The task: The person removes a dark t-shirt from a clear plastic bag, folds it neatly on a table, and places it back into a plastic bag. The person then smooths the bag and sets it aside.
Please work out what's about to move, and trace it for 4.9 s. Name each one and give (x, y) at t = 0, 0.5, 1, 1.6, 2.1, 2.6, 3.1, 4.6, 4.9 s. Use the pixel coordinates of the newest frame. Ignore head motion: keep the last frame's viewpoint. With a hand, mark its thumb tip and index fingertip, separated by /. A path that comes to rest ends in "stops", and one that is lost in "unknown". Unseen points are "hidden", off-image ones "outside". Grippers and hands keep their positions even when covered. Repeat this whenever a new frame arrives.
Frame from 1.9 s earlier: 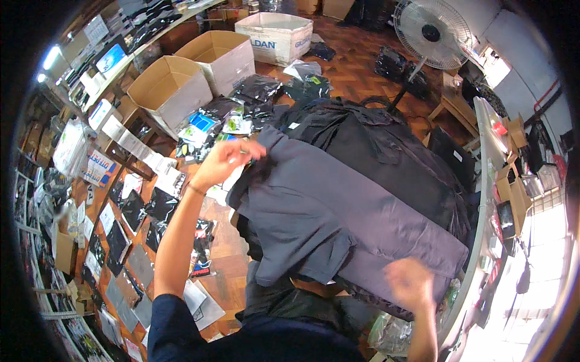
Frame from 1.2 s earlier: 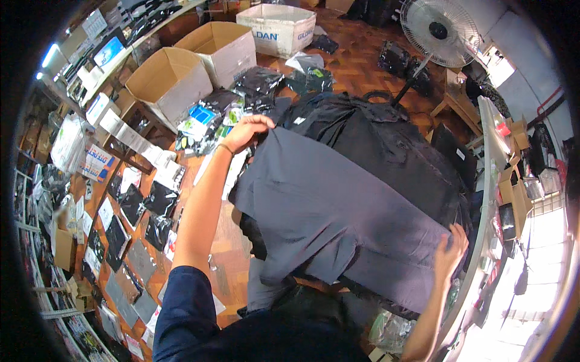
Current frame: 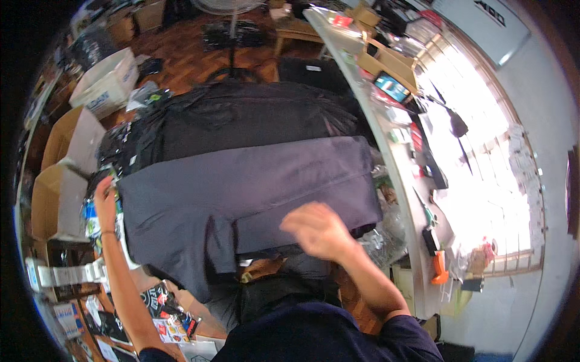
dark gray t-shirt: (245, 197) (266, 192) (273, 194) (237, 203) (234, 206) (236, 207) (254, 202) stops
left hand: (111, 186)/(112, 177) (249, 211)/(249, 200) (220, 206)/(234, 195) (166, 179)/(140, 174) (124, 188)/(115, 192) (115, 183)/(118, 188) (117, 203)/(110, 188) (119, 194)/(115, 177) (127, 173)/(121, 172)
right hand: (297, 235)/(287, 226) (373, 164)/(367, 157) (371, 205)/(367, 195) (353, 173)/(357, 153) (346, 178)/(351, 151) (349, 179)/(353, 153) (377, 189)/(380, 186) (365, 164)/(371, 147) (354, 151)/(357, 146)

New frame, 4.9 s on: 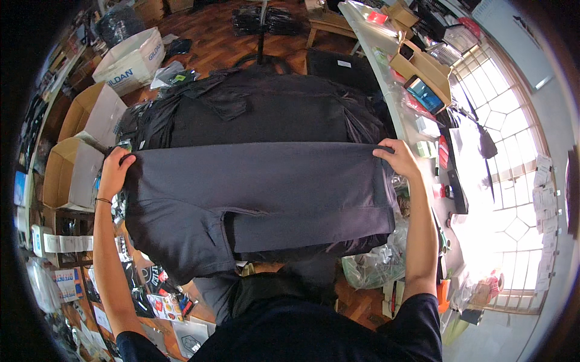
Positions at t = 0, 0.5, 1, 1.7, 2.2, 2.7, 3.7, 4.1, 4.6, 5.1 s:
dark gray t-shirt: (258, 195) (276, 196) (245, 191) (229, 189) (209, 204) (231, 192) (265, 188) (280, 192) (288, 191) (279, 199)
left hand: (132, 157)/(127, 156) (181, 170)/(178, 146) (178, 186)/(161, 160) (123, 179)/(116, 175) (162, 275)/(166, 268) (136, 186)/(140, 170) (115, 224)/(111, 199) (336, 222)/(342, 187) (394, 206)/(381, 189) (426, 226)/(417, 198)
right hand: (372, 155)/(376, 150) (379, 150)/(382, 139) (356, 173)/(368, 148) (290, 191)/(289, 165) (246, 246)/(232, 246) (216, 173)/(216, 152) (365, 180)/(369, 171) (410, 216)/(412, 209) (399, 240)/(395, 232) (406, 196)/(391, 178)

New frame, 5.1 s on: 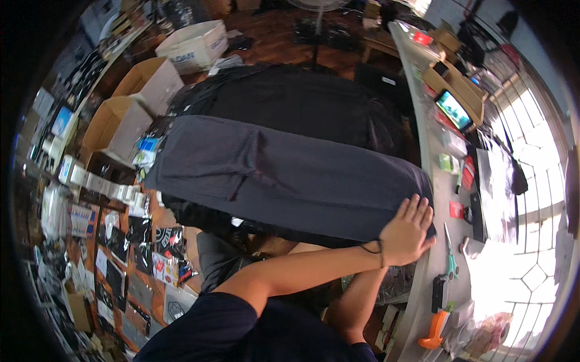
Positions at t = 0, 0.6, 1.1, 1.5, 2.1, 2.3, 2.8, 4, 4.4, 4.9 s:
dark gray t-shirt: (290, 179) (241, 163) (241, 169) (253, 172) (257, 176) (251, 175) (257, 175) (252, 174) (261, 172) (303, 179)
left hand: (432, 239)/(428, 207) (304, 189)/(304, 158) (273, 199)/(276, 176) (273, 203)/(280, 178) (288, 191)/(294, 160) (313, 177)/(310, 147) (316, 180)/(312, 148) (314, 185)/(307, 150) (314, 183)/(307, 151) (388, 194)/(374, 160)
right hand: (416, 204)/(404, 183) (314, 164)/(327, 134) (291, 168)/(296, 145) (350, 153)/(352, 154) (359, 149)/(360, 146) (328, 164)/(335, 143) (338, 225)/(351, 196) (337, 190)/(352, 191) (328, 193)/(347, 160) (403, 205)/(419, 163)

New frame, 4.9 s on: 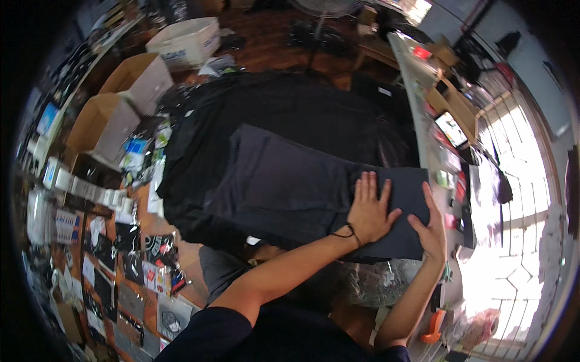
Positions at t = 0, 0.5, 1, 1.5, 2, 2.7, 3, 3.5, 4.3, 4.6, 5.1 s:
dark gray t-shirt: (317, 195) (317, 196) (286, 188) (281, 177) (276, 181) (271, 181) (259, 175) (278, 184) (283, 177) (279, 178) (282, 184)
left hand: (397, 211)/(385, 180) (355, 217)/(354, 182) (250, 154)/(270, 151) (249, 172)/(245, 156) (232, 181)/(233, 178) (218, 179)/(212, 157) (306, 174)/(309, 151) (259, 147)/(240, 122) (280, 240)/(294, 202) (286, 242)/(296, 203) (245, 221)/(249, 187)
right hand: (410, 221)/(425, 184) (413, 217)/(424, 178) (315, 161)/(313, 112) (334, 206)/(338, 184) (317, 245)/(325, 213) (319, 244)/(318, 231) (313, 183)/(322, 159) (302, 180)/(319, 156) (326, 193)/(335, 170) (321, 214)/(308, 192) (324, 191)/(307, 180)

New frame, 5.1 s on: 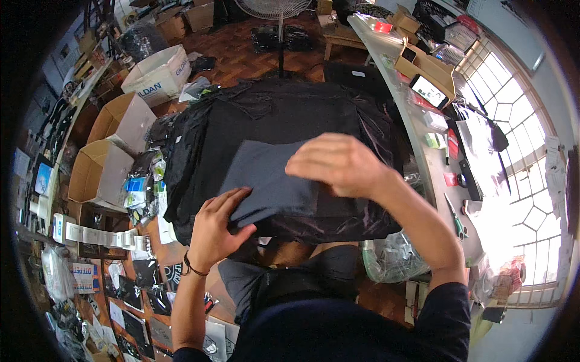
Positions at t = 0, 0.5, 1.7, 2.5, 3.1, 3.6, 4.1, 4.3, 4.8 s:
dark gray t-shirt: (272, 181) (316, 180) (309, 176) (306, 179) (308, 179) (308, 176) (308, 173) (305, 182) (304, 186)
left hand: (248, 225)/(244, 192) (243, 158)/(249, 124) (307, 228)/(311, 213) (286, 235)/(298, 223) (284, 231)/(299, 219) (287, 223)/(300, 209) (291, 213)/(305, 194) (288, 222)/(305, 202) (267, 232)/(293, 216)
right hand: (312, 176)/(292, 170) (345, 115)/(341, 112) (338, 223)/(333, 211) (347, 218)/(337, 207) (343, 216)/(330, 202) (339, 212)/(330, 197) (324, 217)/(316, 189) (333, 218)/(314, 198) (356, 219)/(339, 205)

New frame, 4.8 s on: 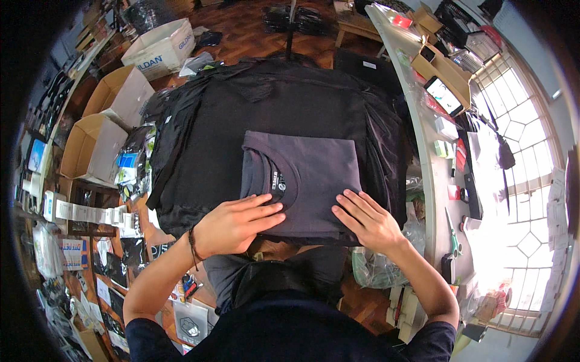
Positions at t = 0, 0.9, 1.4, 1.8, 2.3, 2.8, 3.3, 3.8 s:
dark gray t-shirt: (301, 184) (303, 166) (304, 157) (304, 157) (284, 152) (287, 157) (286, 163) (420, 213)
left hand: (255, 229)/(285, 216) (262, 176)/(268, 168) (266, 141)/(253, 150) (263, 133)/(253, 136) (255, 122)/(238, 124) (253, 122)/(248, 124) (269, 137)/(259, 128) (110, 266)/(120, 258)
right hand: (352, 225)/(336, 209) (356, 193)/(352, 172) (351, 152)/(354, 165) (350, 157)/(361, 161) (297, 168)/(311, 146) (273, 157)/(280, 127) (289, 169)/(296, 149) (410, 174)/(416, 157)

